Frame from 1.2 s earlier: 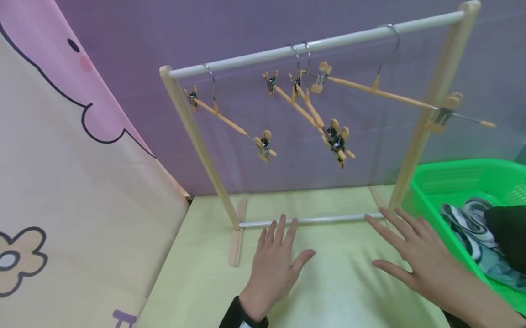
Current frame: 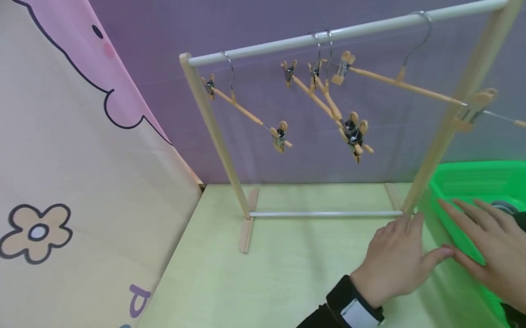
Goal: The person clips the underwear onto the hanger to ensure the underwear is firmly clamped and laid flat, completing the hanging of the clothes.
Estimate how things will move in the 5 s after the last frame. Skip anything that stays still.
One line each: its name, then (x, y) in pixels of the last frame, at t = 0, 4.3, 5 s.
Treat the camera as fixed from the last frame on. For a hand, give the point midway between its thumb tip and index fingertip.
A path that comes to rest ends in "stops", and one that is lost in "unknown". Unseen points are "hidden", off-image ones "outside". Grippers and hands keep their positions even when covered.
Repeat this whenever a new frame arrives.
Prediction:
black underwear: (521, 220) (489, 214) (445, 232)
left hand: (436, 230) (508, 265) (431, 273)
right hand: (445, 223) (525, 199) (462, 225)

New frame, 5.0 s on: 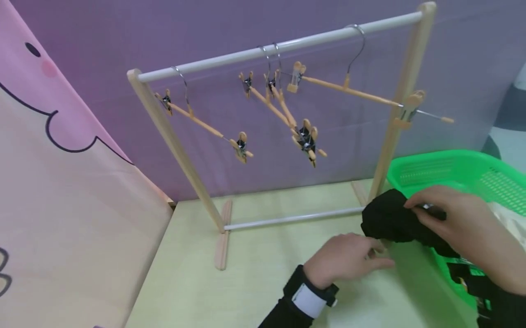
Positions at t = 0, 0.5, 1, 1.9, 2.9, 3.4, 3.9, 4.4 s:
black underwear: (399, 220) (369, 239) (340, 238) (324, 236) (346, 288) (334, 288) (332, 289) (326, 290)
left hand: (393, 260) (368, 221) (340, 219) (281, 218) (242, 250) (270, 251) (277, 262) (224, 203)
right hand: (412, 212) (378, 226) (352, 219) (367, 215) (432, 226) (372, 233) (367, 250) (367, 249)

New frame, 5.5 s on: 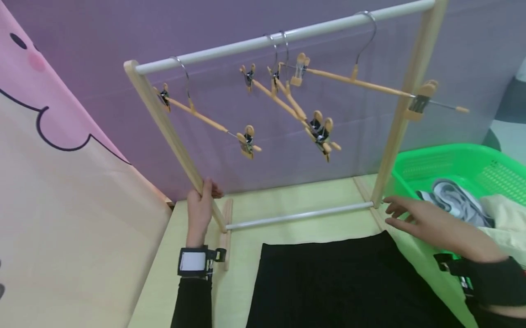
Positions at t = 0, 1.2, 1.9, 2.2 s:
wooden clip hanger: (354, 81) (355, 81) (373, 64) (378, 78)
right hand: (384, 211) (429, 92) (443, 82) (456, 97)

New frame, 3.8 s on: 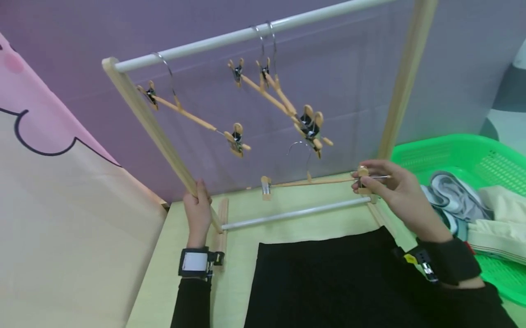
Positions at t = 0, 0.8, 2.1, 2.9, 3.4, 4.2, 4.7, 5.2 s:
black underwear: (333, 282) (333, 282) (333, 282) (333, 282) (333, 282) (333, 282) (333, 282) (343, 286)
wooden clip hanger: (310, 182) (309, 208) (311, 221) stops
left hand: (205, 187) (206, 187) (211, 195) (290, 219) (357, 211) (360, 214) (359, 212) (358, 206)
right hand: (362, 173) (352, 197) (349, 210) (351, 211) (349, 212) (358, 227) (368, 223) (362, 236)

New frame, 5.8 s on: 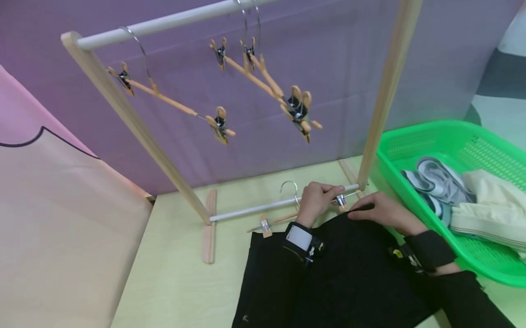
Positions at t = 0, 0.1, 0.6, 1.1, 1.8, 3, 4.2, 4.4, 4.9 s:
wooden clip hanger: (300, 213) (300, 213) (300, 215) (298, 216) (300, 219) (309, 219) (303, 221) stops
left hand: (344, 191) (345, 191) (344, 194) (341, 194) (339, 194) (332, 192) (259, 250) stops
right hand: (348, 214) (348, 213) (350, 212) (348, 205) (347, 205) (349, 203) (349, 203) (349, 203) (350, 196)

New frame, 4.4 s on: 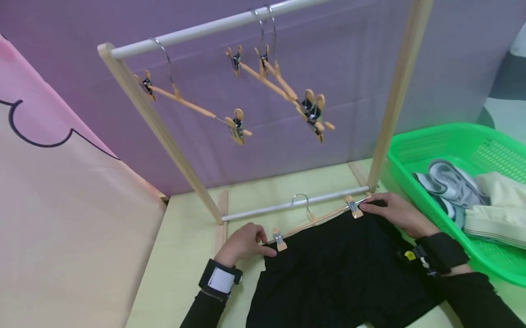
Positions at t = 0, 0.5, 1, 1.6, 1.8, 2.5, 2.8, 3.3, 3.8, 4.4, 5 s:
left hand: (270, 249) (270, 249) (271, 247) (275, 249) (273, 249) (279, 245) (280, 242) (275, 239) (276, 234) (273, 229) (269, 232)
right hand: (360, 205) (361, 198) (281, 226) (275, 235) (275, 236) (277, 230) (276, 226) (275, 225) (273, 224) (339, 202) (348, 214)

